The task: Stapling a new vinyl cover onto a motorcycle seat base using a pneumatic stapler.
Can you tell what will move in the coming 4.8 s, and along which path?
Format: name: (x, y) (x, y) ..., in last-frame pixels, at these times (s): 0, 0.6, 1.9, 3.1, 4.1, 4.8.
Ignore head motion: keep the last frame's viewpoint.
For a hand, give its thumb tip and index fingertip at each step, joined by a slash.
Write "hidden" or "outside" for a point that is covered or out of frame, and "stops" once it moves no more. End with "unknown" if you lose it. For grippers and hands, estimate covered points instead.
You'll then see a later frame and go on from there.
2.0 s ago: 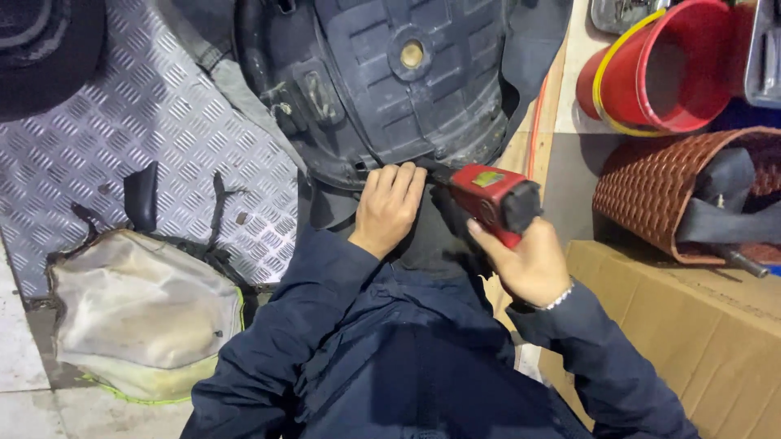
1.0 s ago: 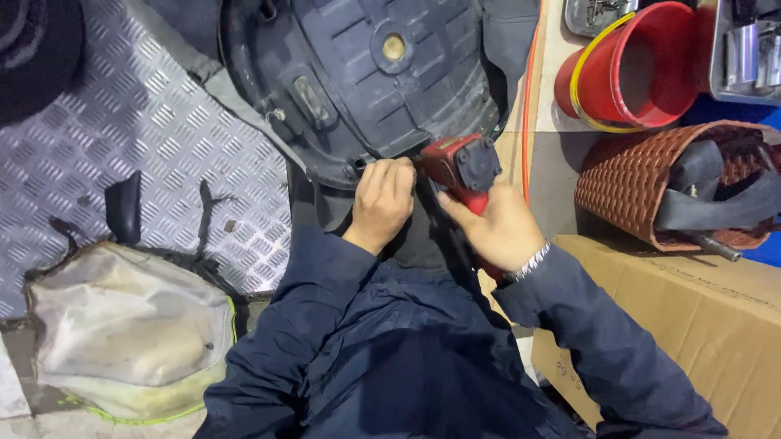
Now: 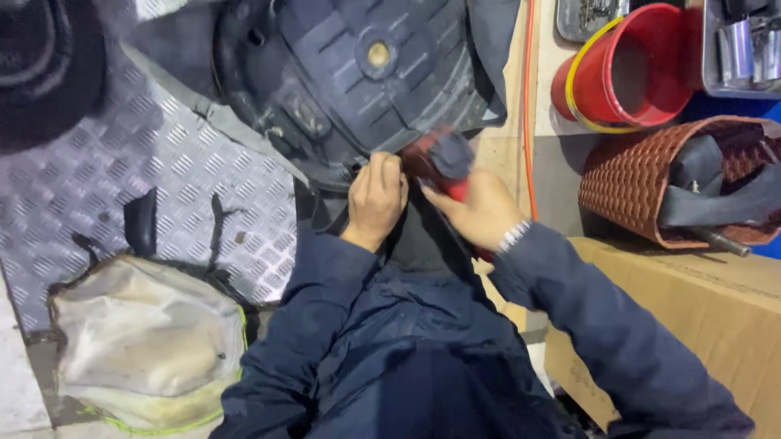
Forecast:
motorcycle seat with black vinyl cover: (360, 73) (366, 65) (398, 75) (397, 89) (419, 165) (408, 198)
red pneumatic stapler: (444, 168) (475, 172) (523, 198) hidden hidden hidden
left hand: (401, 161)/(399, 164) (408, 155)/(411, 158) (431, 175)/(438, 142) (284, 119)/(283, 123) (332, 54)/(326, 50) (286, 90)/(269, 24)
right hand: (417, 187)/(445, 196) (466, 185)/(483, 164) (453, 148)/(462, 152) (419, 202)/(432, 201) (337, 301)/(309, 276) (362, 64)/(399, 42)

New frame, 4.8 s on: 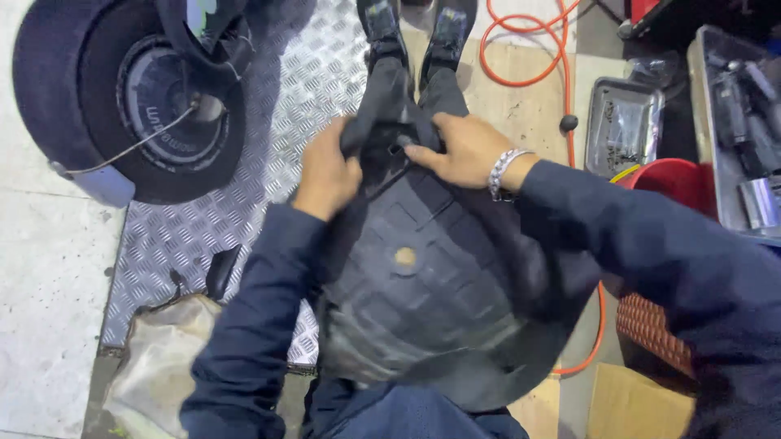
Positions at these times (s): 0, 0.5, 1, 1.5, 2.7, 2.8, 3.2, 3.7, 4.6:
motorcycle seat with black vinyl cover: (427, 256) (431, 290) (427, 281) (401, 276) (386, 285) (390, 286) (403, 279) (415, 269) (416, 269)
left hand: (354, 161)/(354, 119) (409, 131)/(404, 131) (421, 164)/(393, 202) (404, 241)/(402, 233) (391, 192)/(375, 185) (392, 196)/(384, 209) (392, 187)/(370, 193) (396, 182)/(382, 183) (393, 187)/(387, 180)
right hand: (410, 151)/(439, 143) (447, 152)/(449, 147) (444, 163)/(455, 195) (422, 223)/(428, 218) (414, 217)/(407, 193) (416, 218)/(410, 195) (458, 207)/(453, 168) (478, 203)/(467, 177) (469, 234)/(452, 180)

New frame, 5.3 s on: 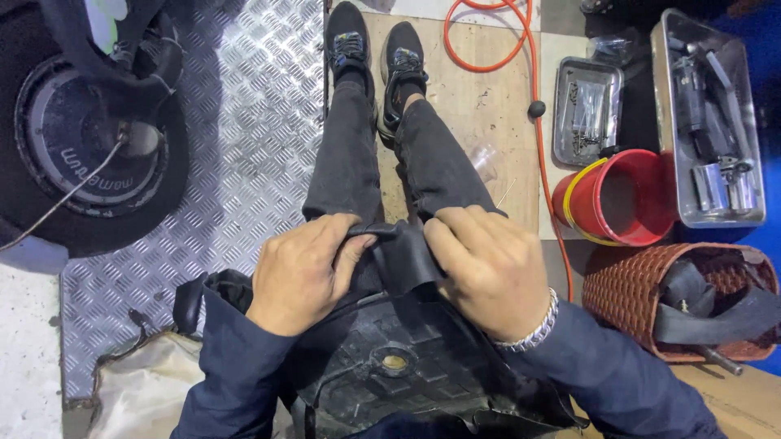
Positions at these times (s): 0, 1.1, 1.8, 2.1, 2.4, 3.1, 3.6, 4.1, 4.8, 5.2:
motorcycle seat with black vinyl cover: (397, 339) (397, 340) (406, 330) (407, 324) (419, 360) outside (416, 339) (415, 366) (439, 391) (447, 366)
left hand: (365, 236)/(353, 222) (395, 325)/(368, 325) (390, 314)/(383, 253) (409, 284)/(392, 225) (396, 276)/(411, 236) (496, 407)/(513, 358) (428, 309)/(407, 274) (468, 325)/(462, 301) (505, 286)/(485, 300) (482, 275)/(468, 288)
right hand: (434, 251)/(430, 225) (452, 321)/(444, 259) (464, 316)/(452, 267) (469, 311)/(449, 260) (464, 354)/(475, 277) (528, 170)/(498, 80) (519, 171)/(528, 189) (584, 213)/(561, 253) (597, 373)/(501, 246) (527, 305)/(536, 276)

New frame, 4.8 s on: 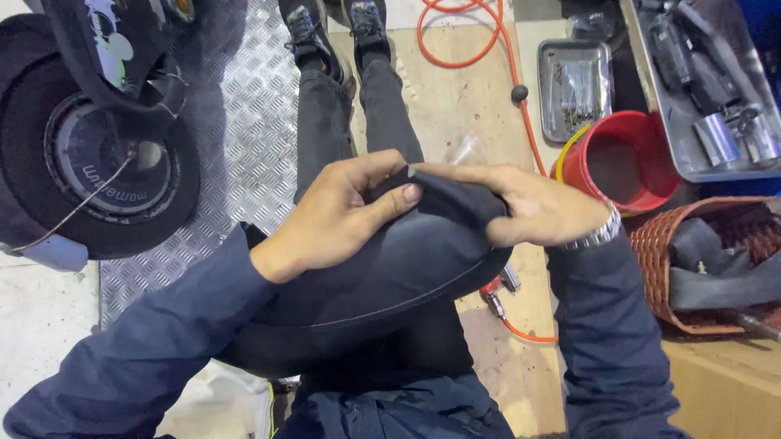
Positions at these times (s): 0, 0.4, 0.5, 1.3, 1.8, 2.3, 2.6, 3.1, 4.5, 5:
motorcycle seat with black vinyl cover: (372, 280) (384, 267) (387, 268) (386, 270) (395, 269) (385, 258) (383, 256) (399, 270) (431, 282) (414, 277)
left hand: (417, 187)/(407, 205) (410, 190)/(404, 206) (413, 197)/(408, 208) (446, 194)/(436, 211) (431, 191)/(425, 179) (466, 250)/(455, 220) (468, 250)/(461, 205) (467, 255)/(469, 225) (456, 290)/(456, 257) (455, 270)/(455, 237)
right hand: (490, 241)/(431, 171) (451, 212)/(460, 189) (452, 213)/(452, 185) (447, 195)/(461, 198) (459, 209)/(465, 205) (462, 206)/(473, 209) (463, 202)/(468, 201) (475, 208)/(470, 205) (457, 295)/(472, 270) (447, 295)/(465, 256)

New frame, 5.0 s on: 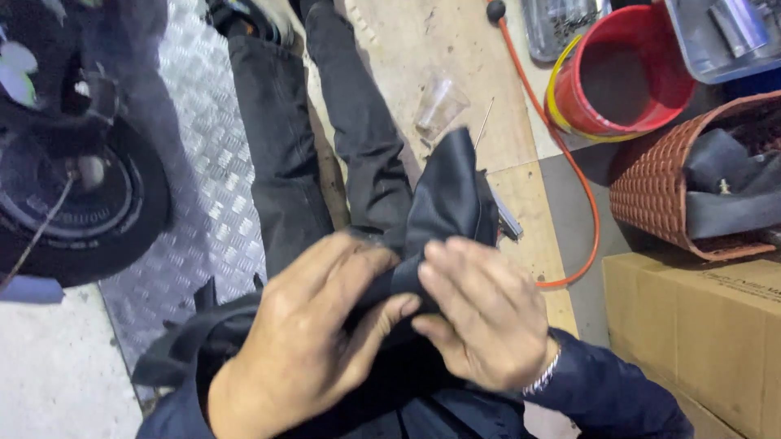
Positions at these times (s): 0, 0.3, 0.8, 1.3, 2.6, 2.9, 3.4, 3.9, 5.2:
motorcycle seat with black vinyl cover: (360, 311) (337, 296) (332, 318) (289, 167) (282, 174) (283, 172) (286, 172) (287, 166) (280, 234)
red pneumatic stapler: (504, 222) (504, 222) (504, 222) (504, 222) (473, 255) (436, 235) (420, 222) (510, 253) (422, 350)
left hand: (405, 301)/(397, 262) (391, 266)/(386, 238) (381, 325)/(369, 292) (371, 248)/(379, 238) (384, 225)/(388, 221) (382, 225)/(385, 225) (376, 232)/(382, 234) (372, 238)/(378, 233) (315, 322)/(324, 306)
right hand: (411, 312)/(424, 267) (412, 260)/(407, 220) (412, 315)/(395, 291) (398, 244)/(387, 230) (471, 291)/(470, 277) (435, 269)/(453, 268) (421, 246)/(440, 256) (515, 278)/(525, 243) (380, 320)/(378, 309)

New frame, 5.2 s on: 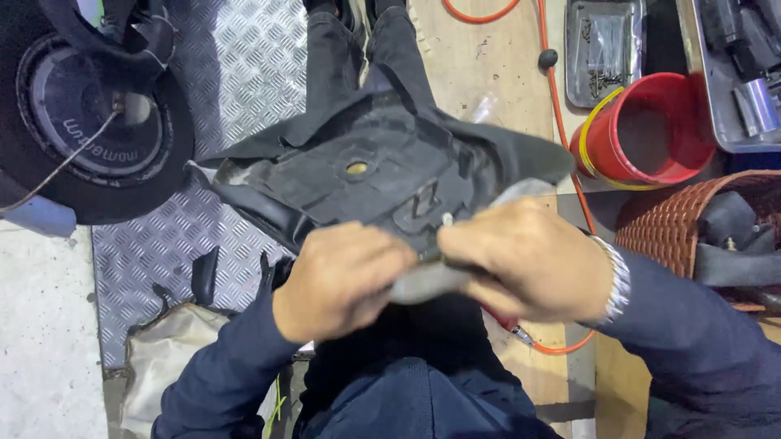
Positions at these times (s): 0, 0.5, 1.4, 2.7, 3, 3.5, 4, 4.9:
motorcycle seat with black vinyl cover: (384, 183) (399, 201) (424, 193) (415, 190) (417, 184) (406, 169) (395, 161) (379, 147)
left hand: (394, 275)/(414, 258) (394, 247)/(390, 221) (422, 212)/(427, 211) (433, 252)/(435, 241) (431, 234)/(435, 227) (403, 252)/(417, 240) (409, 247)/(417, 239) (388, 256)/(389, 252)
right hand: (463, 281)/(474, 266) (482, 268)/(456, 245) (468, 245)/(499, 276) (474, 264)/(466, 257) (456, 239)/(490, 268) (460, 258)/(452, 248) (458, 248)/(448, 239) (423, 225)/(421, 226)

